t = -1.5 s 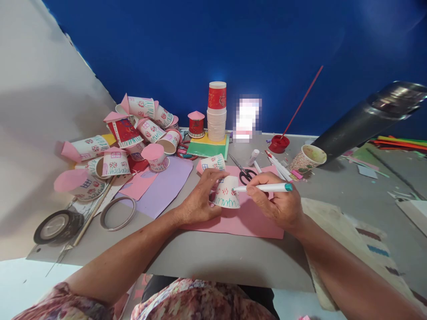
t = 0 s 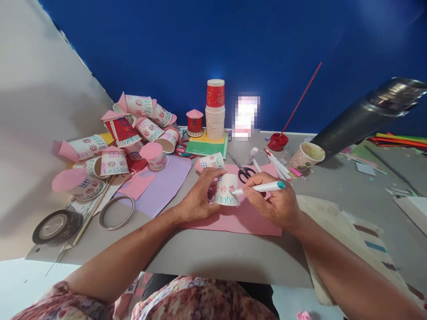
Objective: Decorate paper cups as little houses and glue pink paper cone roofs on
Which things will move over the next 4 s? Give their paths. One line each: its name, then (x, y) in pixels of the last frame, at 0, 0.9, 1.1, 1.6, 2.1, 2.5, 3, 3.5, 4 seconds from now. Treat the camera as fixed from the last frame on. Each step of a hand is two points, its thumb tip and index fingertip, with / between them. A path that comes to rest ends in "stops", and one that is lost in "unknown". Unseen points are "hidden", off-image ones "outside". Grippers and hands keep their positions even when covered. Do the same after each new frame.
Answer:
white marker with teal end: (259, 188) (263, 186) (262, 186) (263, 186) (265, 185) (264, 185) (266, 185) (269, 183) (260, 189)
left hand: (216, 204)/(229, 176) (216, 204)/(229, 176) (216, 204)/(229, 177) (216, 205)/(230, 177) (217, 205)/(230, 177) (218, 205)/(231, 177) (219, 205)/(231, 177) (223, 206)/(230, 176) (230, 213)/(230, 178)
right hand: (247, 187)/(247, 193) (250, 184)/(249, 191) (249, 184)/(249, 191) (251, 183)/(249, 189) (253, 182)/(251, 188) (251, 182)/(251, 189) (254, 181)/(254, 187) (256, 180)/(255, 187) (248, 188)/(246, 193)

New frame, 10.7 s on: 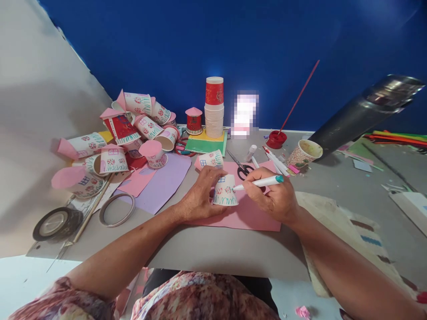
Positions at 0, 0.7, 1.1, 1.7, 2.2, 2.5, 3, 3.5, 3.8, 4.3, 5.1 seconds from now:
white marker with teal end: (258, 184) (256, 186) (255, 186) (255, 185) (267, 179) (267, 178) (262, 172) (256, 180) stops
left hand: (231, 207)/(230, 178) (231, 206)/(231, 177) (230, 205)/(231, 177) (231, 206)/(232, 176) (228, 213)/(235, 176) (221, 208)/(232, 171) (225, 202)/(224, 171) (222, 200)/(226, 173) (223, 201)/(227, 173) stops
right hand: (247, 181)/(247, 188) (244, 184)/(245, 191) (244, 184)/(244, 190) (243, 183)/(243, 190) (252, 177)/(250, 182) (255, 176)/(254, 182) (251, 176)/(247, 175) (246, 182)/(243, 183) (246, 182)/(243, 184) (245, 185)/(242, 187) (246, 182)/(245, 185)

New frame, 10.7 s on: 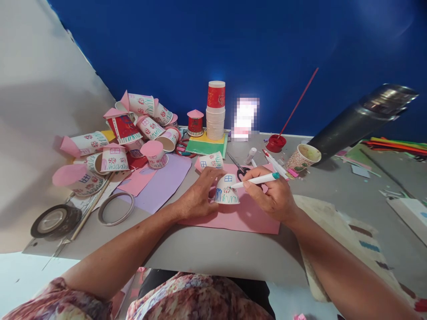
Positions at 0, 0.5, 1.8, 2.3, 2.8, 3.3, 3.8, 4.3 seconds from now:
white paper cup with house drawings: (227, 189) (225, 186) hidden hidden (232, 178) (226, 185) (225, 187) (224, 188)
white marker with teal end: (255, 180) (269, 172) hidden hidden (284, 164) (263, 182) (258, 185) (265, 183)
right hand: (247, 182)/(245, 186) (259, 173)/(255, 177) unknown

